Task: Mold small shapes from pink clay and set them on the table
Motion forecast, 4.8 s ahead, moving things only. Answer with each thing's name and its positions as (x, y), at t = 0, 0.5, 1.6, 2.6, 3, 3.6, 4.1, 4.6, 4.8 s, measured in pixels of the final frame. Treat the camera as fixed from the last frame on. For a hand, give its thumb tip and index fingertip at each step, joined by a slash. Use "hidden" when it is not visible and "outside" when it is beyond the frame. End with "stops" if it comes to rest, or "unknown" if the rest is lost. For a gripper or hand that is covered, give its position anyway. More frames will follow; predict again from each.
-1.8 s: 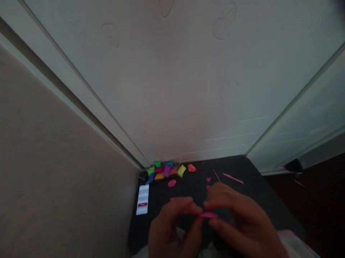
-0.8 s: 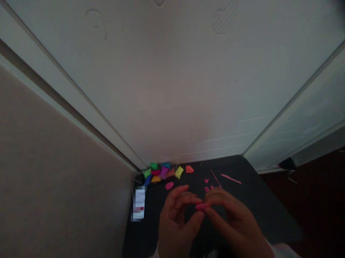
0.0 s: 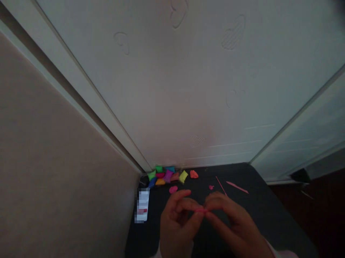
small piece of pink clay: (202, 211) (205, 212) (211, 217) (221, 235) (220, 232) (216, 226) (217, 227) (219, 222) (218, 219)
left hand: (203, 212)/(189, 194) (205, 212)/(191, 199) (208, 229)/(216, 223) (218, 246)/(217, 235) (216, 241)/(215, 231) (215, 231)/(217, 225) (214, 232)/(220, 231) (214, 227)/(221, 225) (210, 221)/(218, 219)
right hand: (207, 213)/(206, 217) (209, 214)/(207, 216) (217, 226)/(213, 223) (226, 242)/(230, 239) (222, 245)/(219, 227) (217, 232)/(213, 228) (219, 230)/(216, 230) (226, 226)/(218, 222) (226, 224)/(218, 222)

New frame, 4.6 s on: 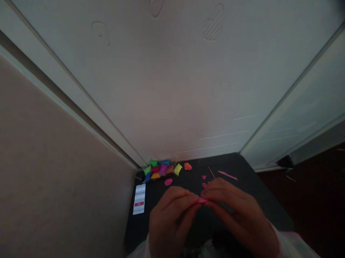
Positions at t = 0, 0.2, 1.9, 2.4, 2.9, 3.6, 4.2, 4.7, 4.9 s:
small piece of pink clay: (202, 201) (201, 199) hidden hidden (197, 155) (192, 210) (195, 216) (189, 212) (188, 207)

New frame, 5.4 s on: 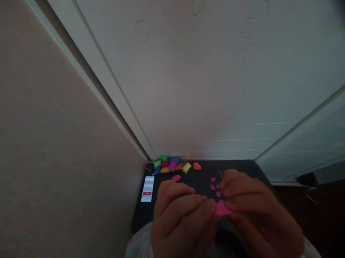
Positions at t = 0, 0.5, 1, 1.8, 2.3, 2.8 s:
small piece of pink clay: (222, 209) (225, 215) (228, 220) (229, 202) (245, 184) (248, 192)
left hand: (215, 208)/(216, 208) (213, 212)/(215, 212) (217, 213)/(220, 216) (209, 205)/(205, 193) (156, 193)/(149, 185) (159, 180)/(155, 178)
right hand: (230, 208)/(226, 210) (233, 212)/(227, 217) (232, 216)/(226, 218) (230, 202)/(226, 199) (245, 191)/(244, 187) (248, 199)/(246, 196)

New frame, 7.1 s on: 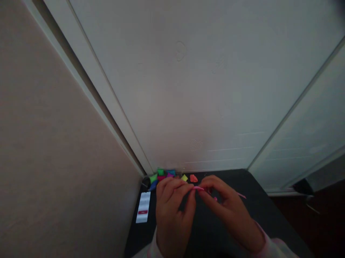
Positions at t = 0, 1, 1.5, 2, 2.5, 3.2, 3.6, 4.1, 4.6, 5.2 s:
small piece of pink clay: (198, 188) (195, 181) (194, 182) (195, 190) (193, 195) (196, 193) (193, 188) (195, 192) (195, 197) (196, 198)
left hand: (191, 191)/(195, 189) (193, 184)/(195, 183) (194, 185)/(193, 181) (192, 191)/(193, 191) (188, 196)/(191, 191) (194, 194)/(196, 193) (194, 192)/(194, 197) (191, 191)/(194, 190) (192, 195)/(196, 197) (195, 196)/(194, 197)
right hand: (200, 192)/(199, 194) (196, 183)/(195, 186) (194, 186)/(192, 187) (201, 196)/(197, 188) (195, 200)/(193, 196) (200, 199)/(198, 196) (196, 190)/(194, 193) (196, 189)/(195, 194) (194, 198)/(192, 193) (195, 199)/(195, 196)

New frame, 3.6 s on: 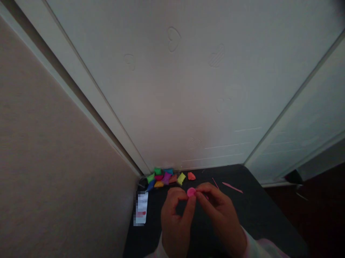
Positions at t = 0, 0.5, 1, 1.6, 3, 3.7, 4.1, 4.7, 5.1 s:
small piece of pink clay: (192, 193) (193, 197) (194, 203) (195, 204) (198, 203) (194, 193) (196, 202) (192, 196) (194, 199)
left hand: (192, 197)/(193, 202) (189, 196)/(192, 194) (191, 200)/(195, 203) (194, 202)/(193, 203) (192, 207)/(197, 201) (190, 198)/(192, 193) (193, 208)/(198, 203) (189, 195)/(190, 194) (192, 199)/(192, 192)
right hand: (195, 195)/(193, 197) (195, 194)/(194, 199) (192, 203)/(191, 199) (194, 205)/(193, 202) (196, 204)/(198, 201) (196, 196)/(194, 194) (201, 207)/(197, 204) (202, 192)/(195, 188) (196, 200)/(194, 202)

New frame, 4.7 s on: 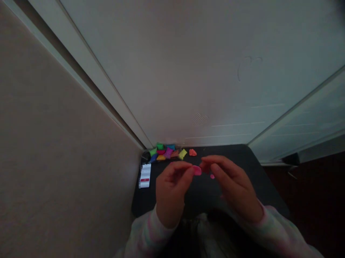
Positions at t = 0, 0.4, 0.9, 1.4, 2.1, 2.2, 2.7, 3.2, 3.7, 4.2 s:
small piece of pink clay: (197, 171) (198, 174) (195, 183) (199, 183) (198, 170) (197, 170) (200, 175) stops
left hand: (193, 170)/(194, 169) (196, 174)/(196, 168) (197, 182)/(194, 179) (200, 183)/(197, 180) (195, 177)/(198, 171) (192, 176)/(196, 172) (195, 181)/(199, 178) (189, 182)/(201, 179) (193, 179)/(194, 171) (192, 181)/(198, 177)
right hand: (209, 168)/(201, 164) (200, 175)/(198, 176) (201, 185)/(196, 177) (201, 186)/(197, 184) (201, 177)/(198, 173) (201, 179)/(197, 173) (202, 179)/(202, 176) (202, 178)/(201, 176) (202, 178)/(201, 178) (201, 181)/(196, 175)

